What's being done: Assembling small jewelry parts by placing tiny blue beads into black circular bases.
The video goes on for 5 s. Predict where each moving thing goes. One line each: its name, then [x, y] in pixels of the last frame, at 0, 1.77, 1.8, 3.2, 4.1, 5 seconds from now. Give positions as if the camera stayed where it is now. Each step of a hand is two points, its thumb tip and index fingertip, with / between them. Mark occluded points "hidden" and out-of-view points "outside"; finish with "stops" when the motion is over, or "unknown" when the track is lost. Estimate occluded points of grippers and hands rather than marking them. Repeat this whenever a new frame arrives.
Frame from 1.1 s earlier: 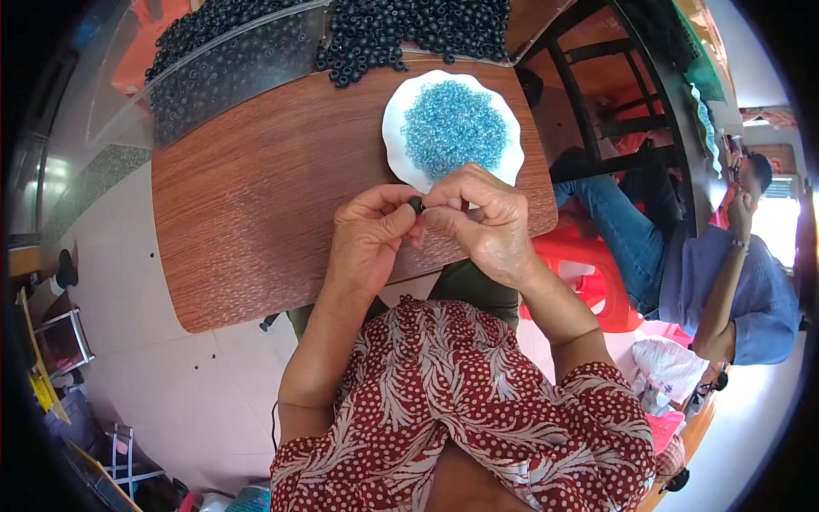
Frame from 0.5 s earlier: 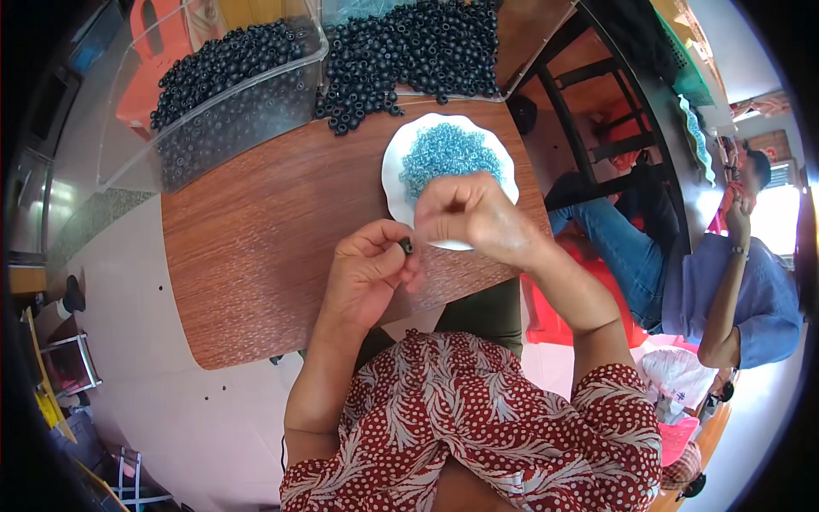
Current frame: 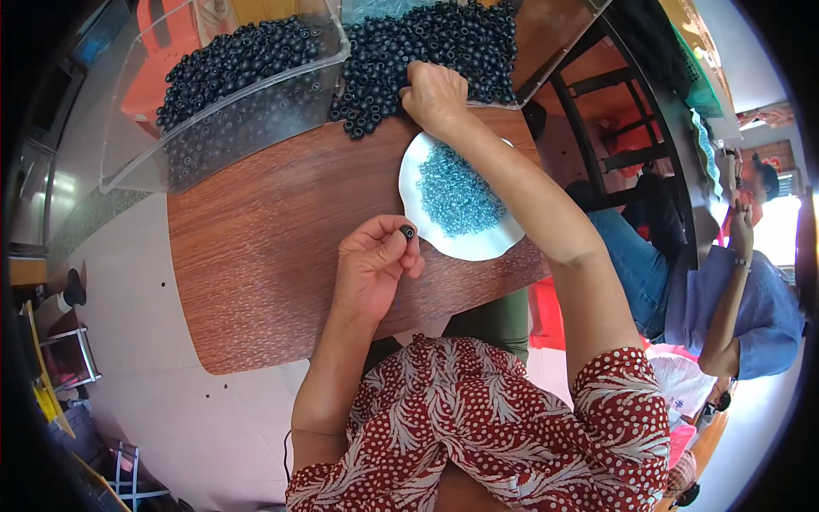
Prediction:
black round base: [407, 232] [431, 252] [432, 252] [452, 262] [462, 271] [473, 294]
left hand: [398, 232]/[408, 227] [418, 252]/[431, 244] [419, 253]/[432, 244] [440, 260]/[451, 253] [451, 267]/[460, 262] [463, 290]/[471, 287]
right hand: [415, 88]/[417, 88] [449, 266]/[449, 251] [450, 265]/[449, 251] [466, 267]/[465, 256] [474, 274]/[470, 262] [477, 306]/[465, 288]

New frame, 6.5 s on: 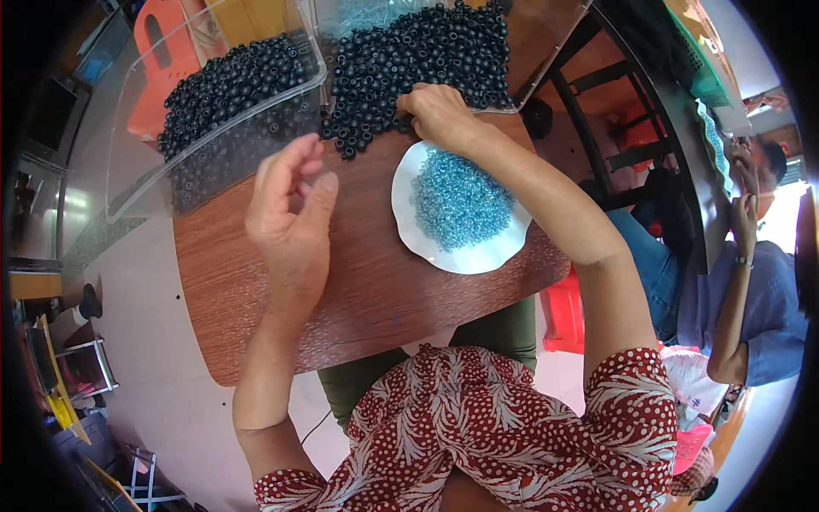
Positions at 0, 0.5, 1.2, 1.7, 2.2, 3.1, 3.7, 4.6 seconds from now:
black round base: hidden [406, 187] [408, 241] [414, 239] [391, 257] [392, 263] stops
left hand: [324, 174]/[310, 136] [384, 199]/[381, 183] [404, 239]/[413, 234] [412, 245]/[413, 229] [379, 258]/[397, 253] stops
right hand: [418, 113]/[406, 113] [421, 191]/[407, 174] [428, 246]/[423, 229] [425, 249]/[420, 221] [407, 306]/[399, 298] [472, 253]/[456, 245] [457, 273]/[457, 259] [450, 270]/[448, 262]

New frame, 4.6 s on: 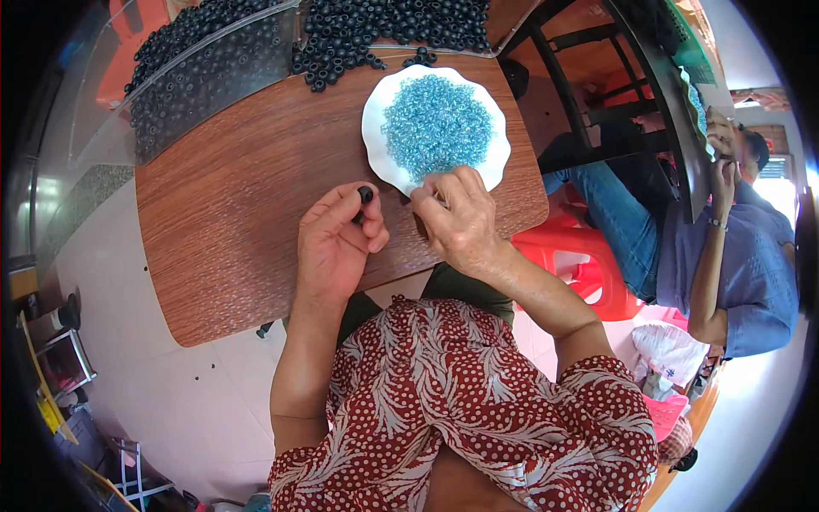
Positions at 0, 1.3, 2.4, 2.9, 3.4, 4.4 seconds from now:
black round base: [365, 195] [400, 199] [384, 194] [403, 206] [407, 218] [426, 234]
small black ring insert: [358, 218] [390, 228] [425, 228] [456, 224] [458, 230] [444, 241]
left hand: [351, 192]/[368, 189] [384, 200]/[402, 197] [371, 198]/[390, 190] [386, 209]/[402, 203] [390, 221]/[408, 213] [410, 238]/[424, 227]
right hand: [423, 206]/[421, 196] [427, 208]/[428, 198] [428, 237]/[436, 221] [458, 232]/[463, 211] [472, 232]/[461, 215] [452, 251]/[454, 233]

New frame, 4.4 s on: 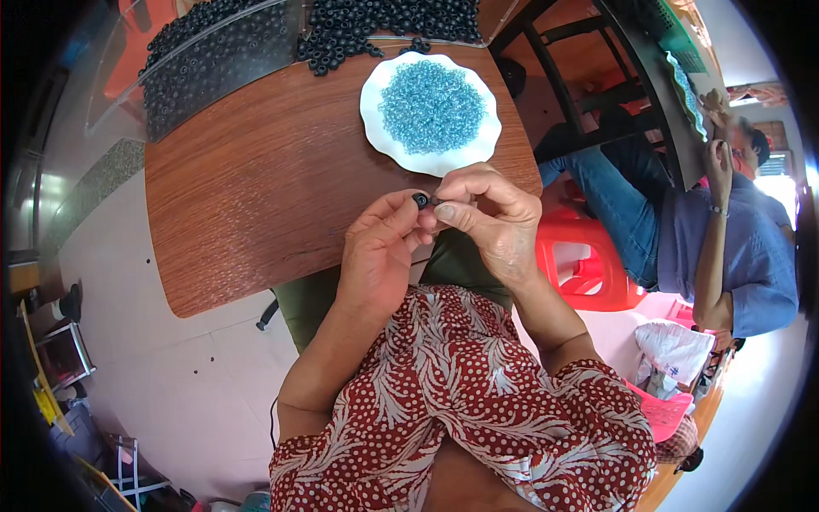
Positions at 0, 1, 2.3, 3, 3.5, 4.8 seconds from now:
black round base: [420, 200] [423, 210] [430, 231] hidden hidden hidden
left hand: [404, 203]/[418, 193] [416, 212]/[422, 202] [429, 233]/[434, 223] [208, 13]/[198, 10] [334, 100]/[329, 79] [340, 116]/[337, 104]
right hand: [444, 210]/[445, 193] [437, 222]/[437, 207] [437, 246]/[429, 220] [722, 408]/[731, 410] unknown

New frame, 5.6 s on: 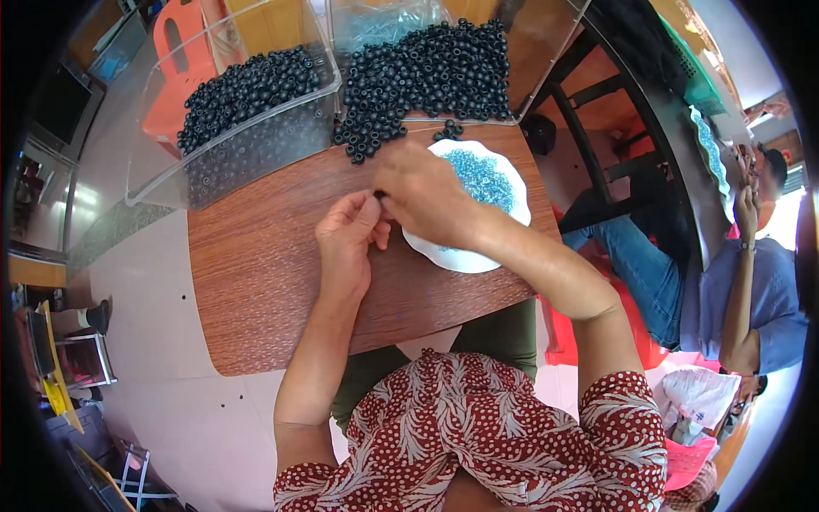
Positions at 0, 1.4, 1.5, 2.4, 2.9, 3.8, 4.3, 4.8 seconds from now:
black round base: [380, 195] [403, 281] [405, 282] [406, 280] [406, 281] [406, 281] [408, 282] [426, 284]
left hand: [373, 200]/[378, 195] [391, 282]/[405, 277] stops
right hand: [391, 194]/[386, 186] [414, 328]/[405, 317] [412, 332]/[403, 320] [467, 253]/[460, 248] [471, 252]/[460, 245] [452, 244]/[449, 236] [460, 247]/[465, 238] [454, 288]/[454, 280]

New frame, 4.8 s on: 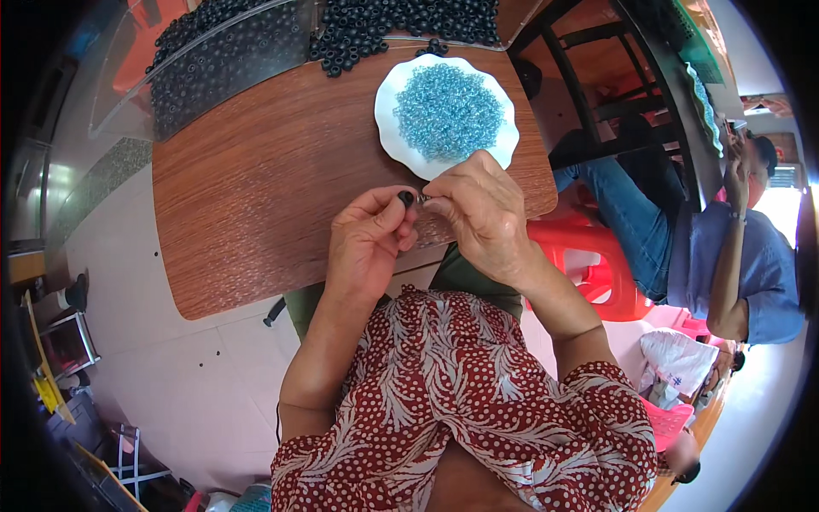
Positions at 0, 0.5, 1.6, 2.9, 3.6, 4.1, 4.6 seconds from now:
black round base: [406, 198] [415, 206] [408, 189] [409, 204] [422, 210] stops
left hand: [394, 198]/[406, 190] [406, 208]/[415, 196] [392, 191]/[416, 184] [398, 205]/[412, 197] [410, 213]/[423, 202] [414, 213]/[424, 204] [423, 216]/[426, 203]
right hand: [438, 200]/[438, 189] [441, 212]/[436, 194] [428, 229]/[417, 213] [445, 214]/[440, 199] [447, 212]/[443, 198] [449, 211]/[444, 203] [446, 218]/[442, 210]

